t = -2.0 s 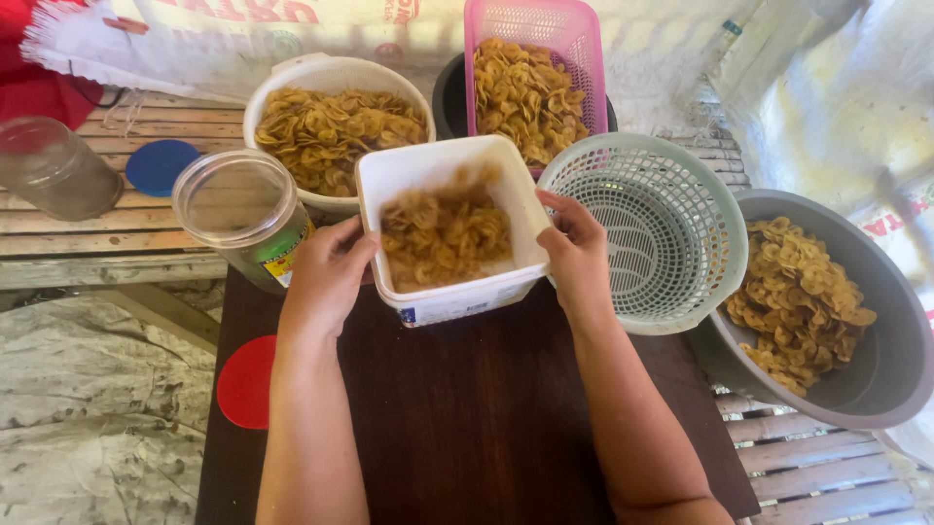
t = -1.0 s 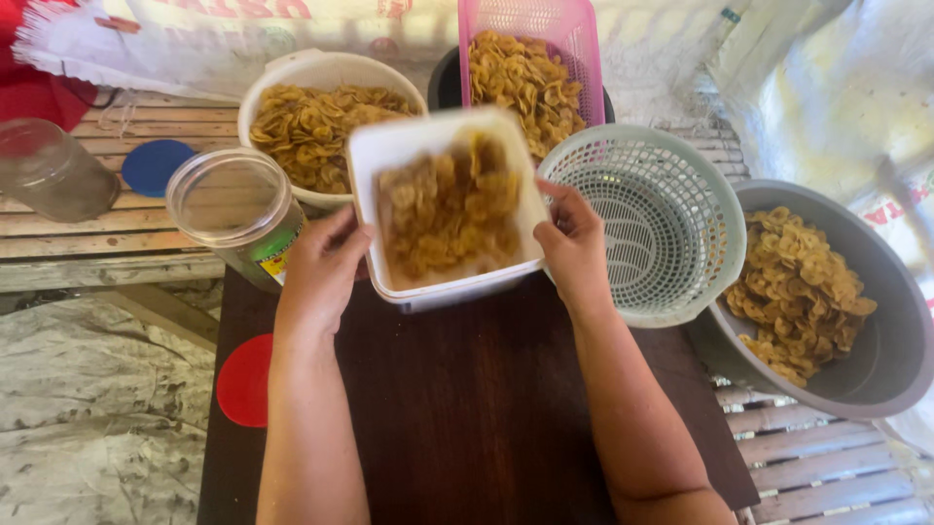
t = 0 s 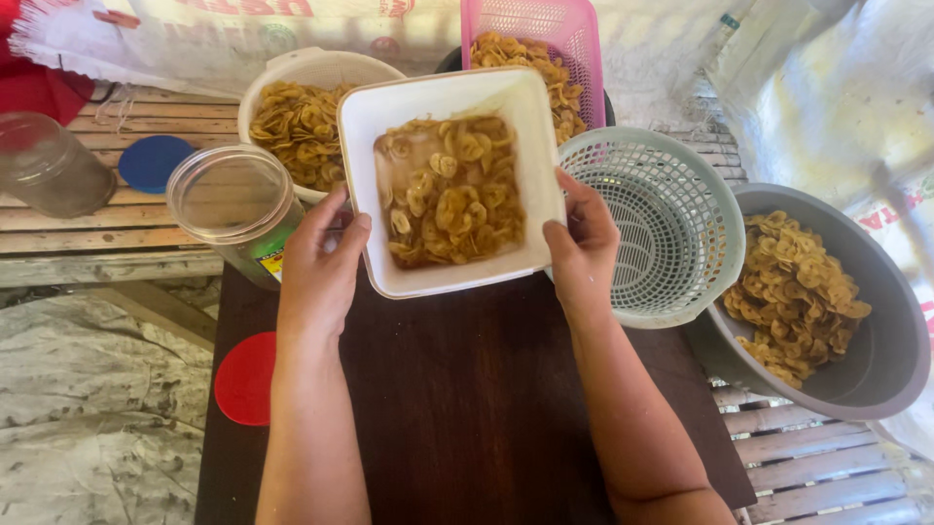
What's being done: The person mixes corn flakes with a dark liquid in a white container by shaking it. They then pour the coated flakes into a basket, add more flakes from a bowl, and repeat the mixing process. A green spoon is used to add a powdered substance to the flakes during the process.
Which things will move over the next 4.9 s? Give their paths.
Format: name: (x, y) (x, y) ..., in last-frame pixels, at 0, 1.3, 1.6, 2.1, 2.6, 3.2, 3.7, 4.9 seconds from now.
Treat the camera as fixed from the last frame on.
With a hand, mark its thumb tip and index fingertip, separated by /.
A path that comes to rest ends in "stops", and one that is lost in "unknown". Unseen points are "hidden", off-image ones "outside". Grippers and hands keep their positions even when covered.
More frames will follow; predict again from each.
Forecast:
white square plastic cracker tub: (451, 182) (448, 191) (447, 181) (429, 216) (650, 86) (737, 118) (742, 148) (764, 143)
batch of syrup-coated flakes: (451, 193) (446, 207) (446, 190) (419, 234) (639, 96) (606, 249) (601, 260) (601, 260)
left hand: (368, 223)/(359, 198) (365, 221)/(360, 200) (365, 220)/(359, 196) (360, 235)/(354, 214) (513, 172)/(477, 130) (540, 245)/(520, 210) (539, 244)/(519, 210) (545, 241)/(530, 211)
right hand: (547, 230)/(550, 183) (544, 231)/(544, 186) (544, 228)/(547, 182) (526, 228)/(531, 179) (768, 95)/(790, 10) (748, 187)/(731, 153) (748, 219)/(727, 197) (779, 220)/(760, 189)

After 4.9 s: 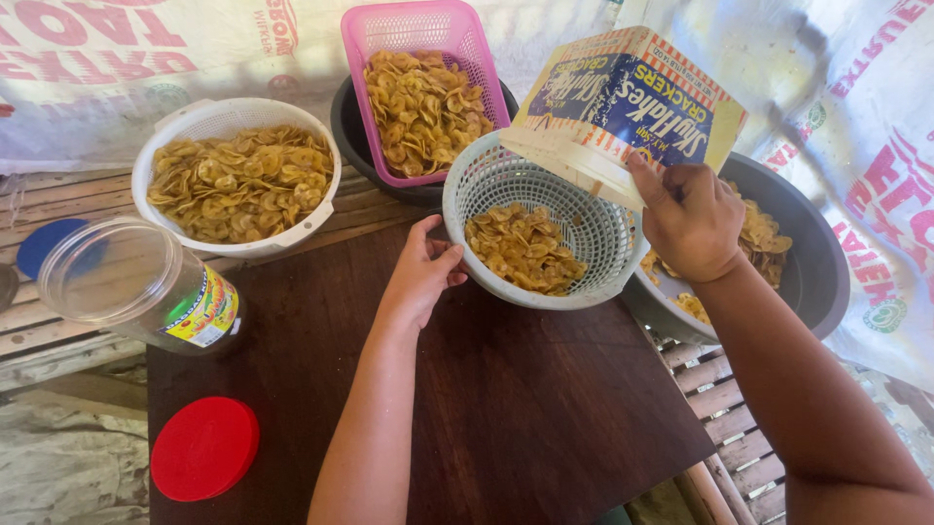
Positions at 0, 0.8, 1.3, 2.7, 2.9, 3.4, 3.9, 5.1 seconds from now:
white square plastic cracker tub: (628, 114) (597, 93) (393, 139) (345, 251) (339, 260) (323, 272) (348, 278) (357, 275)
left hand: (459, 245)/(443, 218) (370, 224)/(345, 194) (321, 227)/(286, 211) (262, 257)/(231, 244) (254, 263)/(235, 250) (248, 272)/(224, 265) (276, 273)/(249, 261) (285, 275)/(260, 262)
right hand: (661, 184)/(632, 159) (681, 132)/(700, 45) (519, 160)/(499, 68) (629, 142)/(626, 131) (702, 161)/(724, 148) (644, 236)/(647, 212) (633, 264)/(664, 246) (657, 261)/(658, 244)

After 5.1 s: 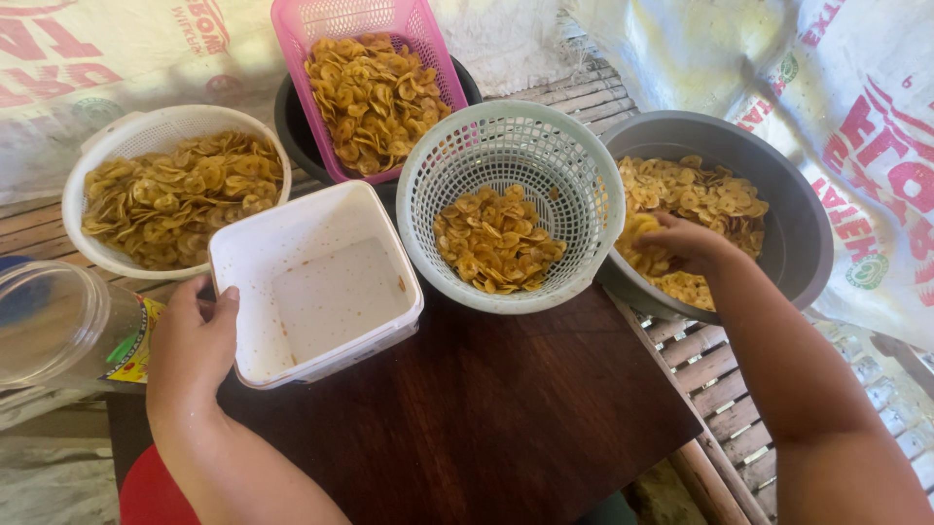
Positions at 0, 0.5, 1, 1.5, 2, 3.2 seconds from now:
white square plastic cracker tub: (315, 284) (327, 282) (331, 287) (331, 282) (327, 283) (334, 276)
handful of yellow flakes: (642, 238) (709, 156) (321, 233) (337, 298) (341, 292) (332, 293)
small handful of yellow flakes: hidden hidden hidden hidden (665, 271) (341, 227)
left hand: (232, 293)/(206, 280) (234, 292)/(220, 284) (230, 293)/(219, 284) (236, 292)/(229, 284) (237, 292)/(224, 284) (235, 284)/(226, 275)
right hand: (636, 243)/(637, 223) (705, 142)/(695, 141) (310, 258)/(305, 200) (570, 120)/(563, 109) (640, 232)/(662, 249) (371, 194)/(350, 164)

